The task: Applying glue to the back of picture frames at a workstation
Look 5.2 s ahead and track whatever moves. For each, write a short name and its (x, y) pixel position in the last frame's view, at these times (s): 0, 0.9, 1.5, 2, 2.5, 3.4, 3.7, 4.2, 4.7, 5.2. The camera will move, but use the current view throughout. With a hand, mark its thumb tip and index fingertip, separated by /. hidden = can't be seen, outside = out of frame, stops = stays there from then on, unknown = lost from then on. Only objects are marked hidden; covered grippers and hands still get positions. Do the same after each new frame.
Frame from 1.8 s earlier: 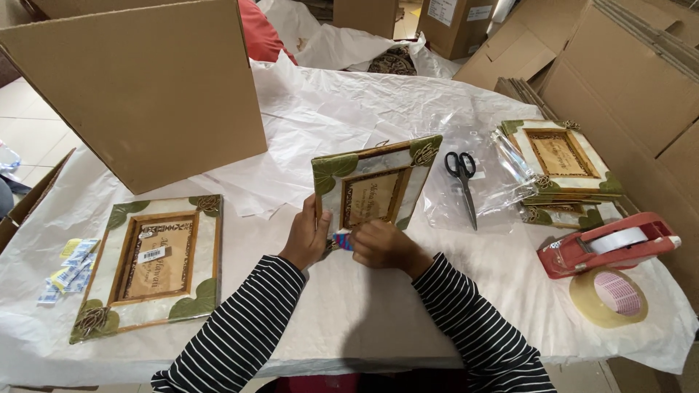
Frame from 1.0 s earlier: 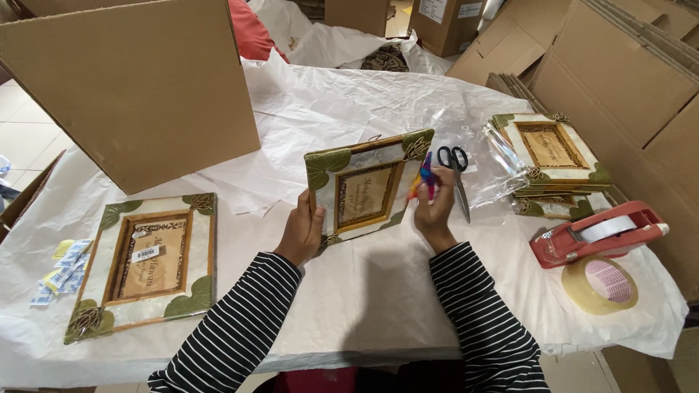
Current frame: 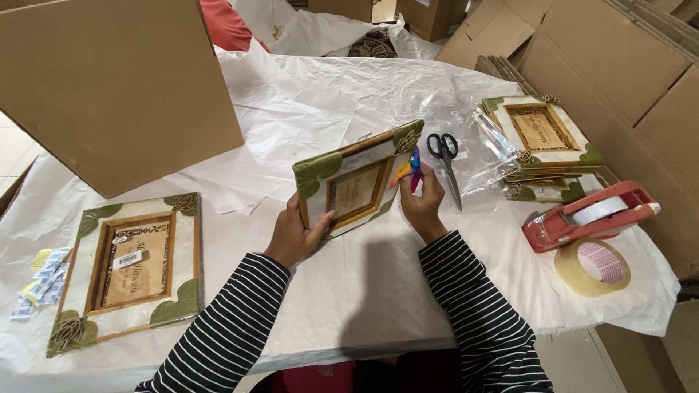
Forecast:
white picture frame with green leaf corners: (357, 186) (354, 185) (349, 183) (346, 181) (354, 185) (378, 190) (381, 193) (369, 191) (358, 186) (333, 179)
small multicolored cloth: (412, 170) (406, 173) (397, 182) (394, 187) (400, 179) (429, 175) (434, 175) (417, 173) (404, 173) (384, 177)
left hand: (331, 213)/(308, 188) (331, 214)/(308, 188) (328, 211)/(304, 181) (326, 211)/(301, 182) (331, 216)/(308, 189) (344, 229)/(325, 219) (344, 230)/(327, 214) (346, 224)/(323, 210) (336, 218)/(312, 193) (323, 205)/(295, 179)
right hand: (408, 175)/(412, 168) (400, 178)/(406, 172) (391, 186)/(397, 182) (389, 191)/(397, 190) (394, 183)/(402, 184) (426, 175)/(429, 170) (433, 176)/(431, 176) (418, 175)/(416, 174) (401, 175)/(402, 180) (383, 180)/(385, 182)

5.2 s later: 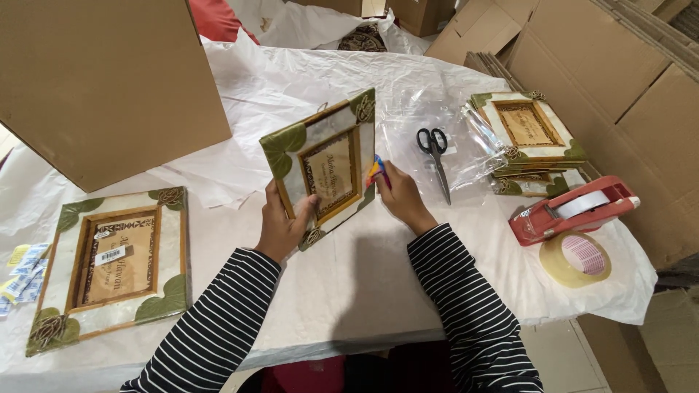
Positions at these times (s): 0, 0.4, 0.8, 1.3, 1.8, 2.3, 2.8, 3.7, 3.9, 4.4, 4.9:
white picture frame with green leaf corners: (327, 172) (328, 171) (358, 173) (350, 171) (380, 186) (374, 182) (340, 172) (332, 169) (330, 168) (330, 169) (336, 170)
small multicolored cloth: (378, 171) (383, 169) (380, 181) (372, 188) (403, 181) (392, 184) (366, 196) (345, 204) (334, 212) (338, 208) (368, 191)
left hand: (317, 199)/(288, 173) (317, 198)/(287, 171) (339, 215)/(318, 200) (340, 210)/(316, 192) (343, 226)/(337, 212) (345, 224)/(336, 209) (326, 207)/(308, 187) (321, 203)/(304, 183) (318, 202)/(300, 183) (315, 202)/(298, 186) (322, 204)/(303, 184)
right hand: (377, 174)/(378, 177) (377, 171)/(383, 173) (372, 179)/(380, 187) (367, 189)/(378, 197) (397, 178)/(404, 189) (384, 180)/(392, 189) (362, 195)/(373, 197) (353, 205)/(349, 203) (344, 214)/(340, 216) (348, 208)/(344, 210) (369, 192)/(365, 188)

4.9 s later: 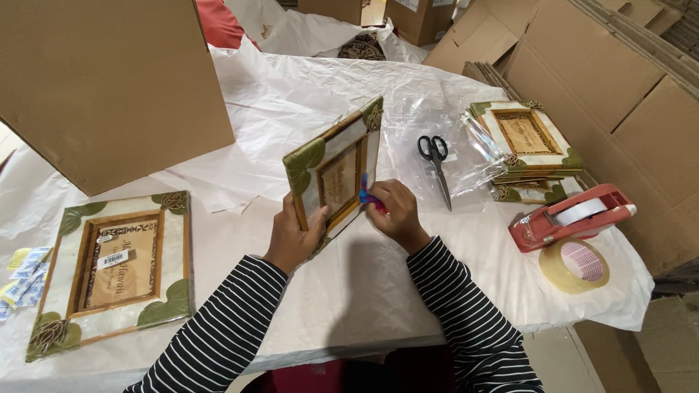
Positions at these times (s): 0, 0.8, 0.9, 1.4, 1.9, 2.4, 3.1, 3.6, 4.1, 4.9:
white picture frame with green leaf corners: (339, 176) (340, 188) (344, 192) (338, 195) (340, 197) (341, 199) (341, 201) (340, 203) (335, 199) (332, 203)
small multicolored cloth: (369, 196) (424, 177) (423, 178) (404, 189) (400, 193) (394, 196) (389, 197) (335, 197) (335, 185) (336, 165)
left hand: (325, 209)/(306, 189) (315, 202)/(289, 179) (319, 205)/(294, 181) (317, 195)/(301, 194) (316, 196)/(301, 199) (316, 195)/(301, 194) (317, 199)/(299, 195) (316, 202)/(299, 202) (306, 199)/(292, 191) (311, 196)/(292, 200)
right hand: (371, 198)/(367, 193) (429, 176)/(433, 177) (428, 179)/(426, 174) (406, 189)/(418, 186) (400, 200)/(411, 191) (392, 202)/(401, 195) (391, 202)/(396, 196) (339, 212)/(332, 201) (302, 173)/(299, 175) (339, 174)/(329, 165)

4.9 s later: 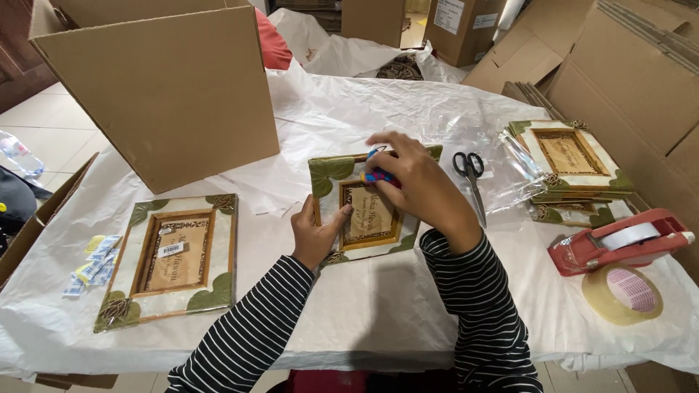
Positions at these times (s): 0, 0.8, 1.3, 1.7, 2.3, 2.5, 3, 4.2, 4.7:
small multicolored cloth: (377, 172) (430, 153) (427, 154) (472, 134) (469, 140) (456, 152) (433, 150) (449, 155) (453, 158)
left hand: (352, 201)/(333, 204) (350, 198)/(335, 195) (348, 196)/(334, 194) (351, 199)/(336, 196) (347, 198)/(334, 186) stops
right hand: (379, 181)/(371, 172) (426, 156)/(421, 141) (417, 163)/(414, 153) (455, 131)/(462, 123) (454, 138)/(455, 124) (439, 162)/(438, 145) (418, 155)/(425, 147) (431, 154)/(438, 150) (435, 160)/(440, 157)

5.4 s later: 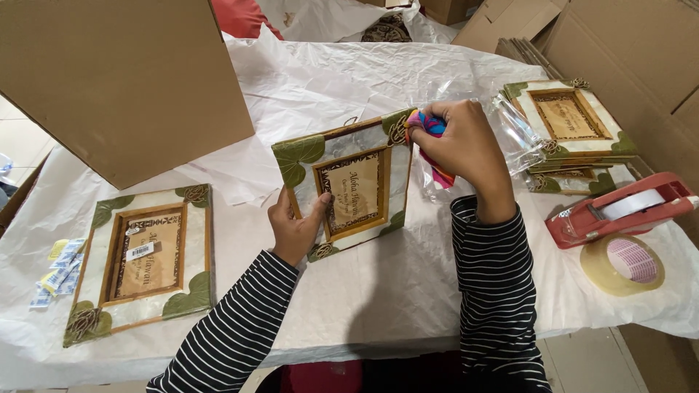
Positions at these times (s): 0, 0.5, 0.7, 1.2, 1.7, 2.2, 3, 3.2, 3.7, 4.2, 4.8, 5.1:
small multicolored cloth: (431, 132) (448, 130) (447, 132) (440, 131) (434, 130) (432, 130) (437, 121) (440, 118) (423, 140) (436, 135) (442, 136) (442, 130)
right hand: (414, 133)/(420, 134) (429, 134)/(435, 130) (428, 136)/(434, 130) (422, 142)/(428, 128) (418, 140)/(414, 114) (415, 143)/(416, 114) (416, 134)/(416, 96) (418, 123)/(441, 102) (405, 150)/(408, 133) (405, 141)/(420, 127) (413, 141)/(427, 129) (420, 137)/(433, 125)

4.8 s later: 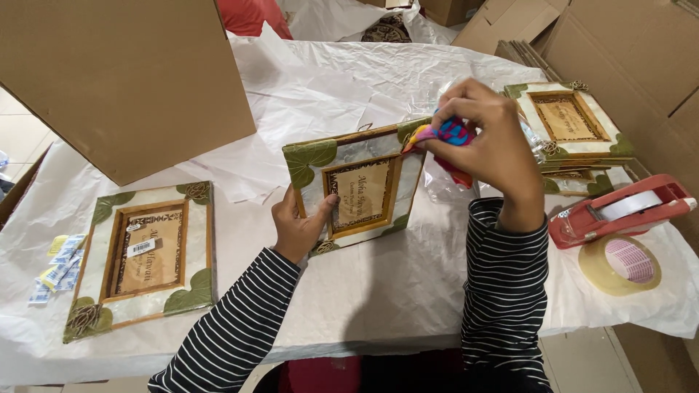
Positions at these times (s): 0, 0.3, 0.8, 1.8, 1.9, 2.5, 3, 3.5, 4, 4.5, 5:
small multicolored cloth: (447, 135) (446, 130) (442, 133) (457, 128) (453, 135) (452, 140) (483, 122) (466, 127) (456, 152) (434, 164) (427, 151)
right hand: (418, 141)/(431, 128) (424, 137)/(437, 125) (424, 142)/(424, 131) (432, 128)/(449, 126) (430, 140)/(444, 132) (437, 142)/(433, 132) (462, 99)/(472, 97) (440, 105)/(452, 107) (431, 153)/(434, 135) (423, 164)/(411, 153) (426, 151)/(411, 140)

